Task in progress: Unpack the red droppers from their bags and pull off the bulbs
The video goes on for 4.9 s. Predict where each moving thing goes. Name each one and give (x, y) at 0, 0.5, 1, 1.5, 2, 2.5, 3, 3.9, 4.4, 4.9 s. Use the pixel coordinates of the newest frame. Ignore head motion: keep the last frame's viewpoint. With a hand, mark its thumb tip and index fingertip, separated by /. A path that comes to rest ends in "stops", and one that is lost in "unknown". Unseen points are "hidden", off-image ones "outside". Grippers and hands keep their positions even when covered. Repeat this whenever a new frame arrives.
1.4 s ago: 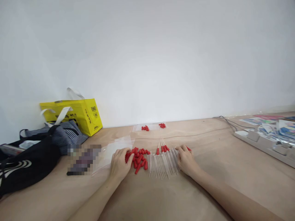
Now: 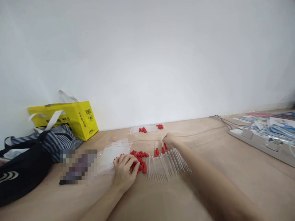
red rubber bulb: (165, 147) (162, 170) (156, 177) (158, 185) (144, 169) (126, 156) (119, 159) hidden hidden hidden
clear dropper tube: (164, 140) (173, 165) (165, 176) (166, 183) (182, 159) (180, 158) hidden hidden hidden hidden
dropper with red bulb: (163, 149) (163, 149) (163, 149) (163, 149) (163, 149) (163, 149) (163, 149) (163, 149) (163, 139) (162, 180)
left hand: (137, 162)/(138, 165) (152, 175)/(155, 168) (156, 176)/(158, 177) (156, 183)/(157, 189) (142, 171)/(146, 168) (126, 158)/(125, 156) (122, 158)/(118, 159) (120, 155)/(118, 157) (125, 159)/(125, 162) (155, 181)/(158, 174)
right hand: (160, 137)/(161, 135) (168, 162)/(171, 163) (168, 176)/(163, 176) (169, 183)/(169, 187) (180, 158)/(175, 159) (181, 156)/(174, 153) (177, 158)/(172, 158) (169, 145)/(168, 144) (159, 135)/(159, 135) (166, 176)/(168, 177)

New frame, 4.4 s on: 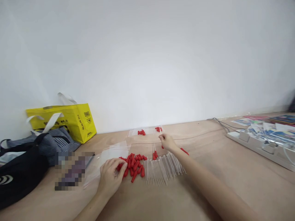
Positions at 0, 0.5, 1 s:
dropper with red bulb: (162, 142) (160, 181) (158, 185)
left hand: (125, 163)/(124, 165) (154, 185)/(157, 178) (152, 184)/(155, 186)
right hand: (159, 138)/(159, 138) (165, 180)/(167, 180) (166, 185)/(161, 184)

